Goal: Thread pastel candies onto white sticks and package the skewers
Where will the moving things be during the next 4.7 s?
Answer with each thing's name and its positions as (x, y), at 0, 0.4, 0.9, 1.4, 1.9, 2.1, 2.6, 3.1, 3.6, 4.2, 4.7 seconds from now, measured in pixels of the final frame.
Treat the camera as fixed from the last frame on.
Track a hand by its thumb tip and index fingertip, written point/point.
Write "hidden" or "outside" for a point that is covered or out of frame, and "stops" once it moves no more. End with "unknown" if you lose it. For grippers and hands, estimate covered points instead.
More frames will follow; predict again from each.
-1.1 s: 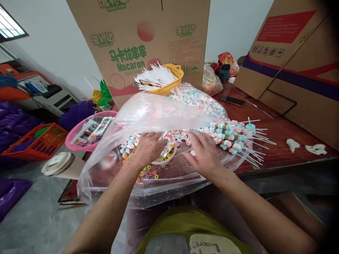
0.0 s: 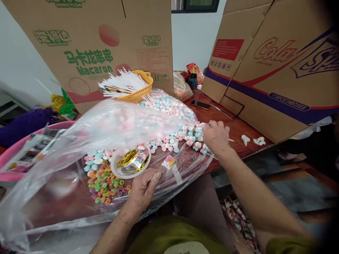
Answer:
pastel candy skewer: hidden (189, 140) (178, 172) (167, 190) (157, 197) (161, 189) (162, 193) (162, 199) (155, 195) (146, 190) (147, 187)
clear printed candy wrapper: (167, 164) (155, 169) (160, 179) (162, 191) (154, 198) (157, 190) (158, 194) (160, 200) (154, 195) (147, 189) (148, 187)
left hand: (160, 177)/(162, 181) (142, 181)/(149, 176) (148, 186)/(151, 179) (172, 207)/(163, 198) (149, 221)/(150, 203) (144, 193)/(145, 192) (160, 207)/(153, 200) (172, 217)/(164, 206) (171, 215)/(171, 189) (143, 192)/(143, 186) (146, 189)/(137, 183)
right hand: (202, 134)/(202, 138) (208, 145)/(203, 141) (206, 172)/(196, 170) (192, 182)/(188, 187) (182, 185)/(182, 190) (187, 187)/(191, 194) (192, 186)/(190, 194) (180, 193)/(178, 198) (167, 201)/(172, 206) (176, 188)/(183, 194) (181, 188)/(188, 195)

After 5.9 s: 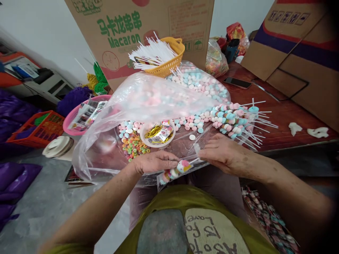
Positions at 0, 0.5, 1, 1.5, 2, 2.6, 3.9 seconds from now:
pastel candy skewer: (175, 171) (180, 176) (185, 159) (179, 177) (177, 185) hidden (165, 167)
clear printed candy wrapper: (175, 171) (180, 176) (185, 159) (179, 177) (177, 185) hidden (165, 167)
left hand: (181, 164)/(183, 166) (187, 164)/(184, 167) (182, 159)/(184, 145) (189, 158)/(186, 169) (192, 169)/(191, 178) (179, 177)/(177, 179) (169, 149)/(170, 152)
right hand: (204, 158)/(204, 163) (214, 159)/(208, 166) (208, 156)/(204, 161) (194, 153)/(192, 152) (185, 160)/(188, 167) (184, 177)/(187, 182) (180, 148)/(181, 150)

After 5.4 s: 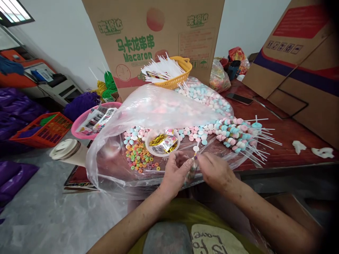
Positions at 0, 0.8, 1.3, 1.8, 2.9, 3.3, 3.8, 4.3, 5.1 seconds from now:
pastel candy skewer: (191, 171) (204, 147) (272, 188) hidden hidden hidden hidden hidden hidden
clear printed candy wrapper: (191, 171) (204, 147) (272, 188) hidden hidden hidden hidden hidden hidden
pastel candy skewer: hidden hidden hidden hidden hidden hidden hidden (220, 146) (218, 158)
clear printed candy wrapper: hidden hidden hidden hidden (197, 164) (211, 172) (203, 157) (190, 154) (188, 158)
left hand: (192, 161)/(185, 159) (205, 164)/(209, 171) (208, 180)/(201, 188) (170, 144)/(164, 143) (198, 164)/(200, 168) (206, 174)/(203, 179) (195, 161)/(196, 165) (179, 159)/(184, 157) (180, 159)/(178, 170)
right hand: (201, 160)/(199, 164) (198, 168)/(200, 177) (259, 187)/(248, 180) (262, 201)/(257, 195) (205, 165)/(200, 165) (213, 171)/(212, 171) (238, 138)/(235, 140) (254, 159)/(245, 151) (257, 173)/(247, 162)

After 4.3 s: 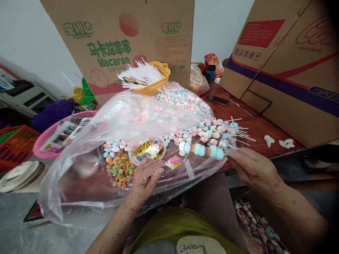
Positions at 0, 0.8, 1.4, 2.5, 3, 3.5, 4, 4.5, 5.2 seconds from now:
pastel candy skewer: (201, 150) (200, 164) (202, 172) (187, 186) (180, 180) (180, 187) (181, 181) (182, 189) (177, 191)
clear printed candy wrapper: (172, 163) (171, 168) (177, 175) (184, 186) (178, 179) (178, 188) (178, 181) (181, 189) (174, 192)
left hand: (161, 170)/(166, 167) (161, 171)/(161, 182) (166, 177)/(170, 180) (201, 207)/(190, 192) (165, 184)/(164, 184) (184, 208)/(175, 197) (172, 181)/(174, 175) (189, 204)/(183, 191) (178, 215)/(176, 201)
right hand: (232, 161)/(224, 154) (236, 175)/(225, 166) (242, 178)/(226, 173) (204, 187)/(203, 192) (209, 180)/(209, 187) unknown

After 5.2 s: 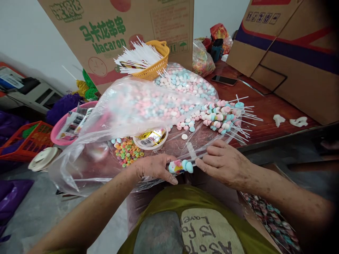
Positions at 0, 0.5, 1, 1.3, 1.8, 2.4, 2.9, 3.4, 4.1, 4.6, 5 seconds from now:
pastel candy skewer: (177, 167) (179, 161) (180, 170) (183, 170) (177, 168) (173, 165) (161, 171) (165, 170) (150, 193) (128, 173) (135, 190)
clear printed candy wrapper: (175, 167) (176, 161) (177, 171) (180, 170) (177, 168) (174, 165) (161, 171) (165, 170) (150, 193) (128, 173) (135, 190)
left hand: (179, 185)/(177, 175) (182, 167)/(175, 162) (189, 186)/(173, 177) (193, 187)/(179, 176) (180, 190)/(180, 168) (184, 178)/(179, 172) (169, 164)/(174, 163) (165, 163)/(168, 171) (168, 172)/(165, 183) (154, 175)/(158, 176) (138, 171)/(141, 177)
right hand: (202, 166)/(197, 165) (203, 163)/(197, 163) (201, 168)/(198, 169) (198, 170)/(197, 170) (198, 164)/(194, 166) (194, 155)/(192, 158) (183, 147)/(186, 153) (169, 162)/(170, 160) (167, 173)/(155, 171) (161, 174)/(165, 183) (146, 138)/(148, 133)

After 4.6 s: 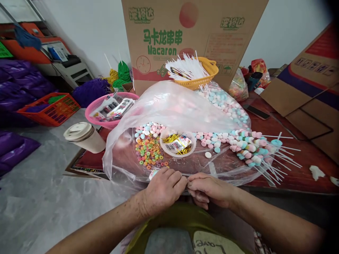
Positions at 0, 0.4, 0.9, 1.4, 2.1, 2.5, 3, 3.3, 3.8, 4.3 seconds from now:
pastel candy skewer: (154, 174) (157, 194) (170, 194) (176, 198) (171, 183) (163, 183) (169, 197) (162, 193) (154, 189) (163, 186)
clear printed candy wrapper: (154, 174) (157, 194) (170, 194) (176, 198) (171, 183) (163, 183) (169, 197) (162, 193) (154, 189) (163, 186)
gold twist tie: hidden hidden (169, 175) (179, 179) (186, 155) hidden hidden hidden hidden hidden
left hand: (183, 186)/(183, 189) (164, 175)/(164, 183) (175, 177)/(174, 179) (181, 181)/(183, 186) (174, 162)/(175, 168) (165, 162)/(164, 166) (180, 183)/(181, 192) (175, 180)/(180, 184) (157, 168)/(159, 173) (168, 165)/(168, 171)
right hand: (189, 187)/(193, 200) (171, 143)/(173, 138) (178, 177)/(179, 182) (181, 182)/(181, 181) (191, 157)/(193, 163) (191, 141)/(185, 134) (181, 190)/(173, 184) (180, 178)/(181, 182) (170, 141)/(172, 141) (184, 141)/(180, 142)

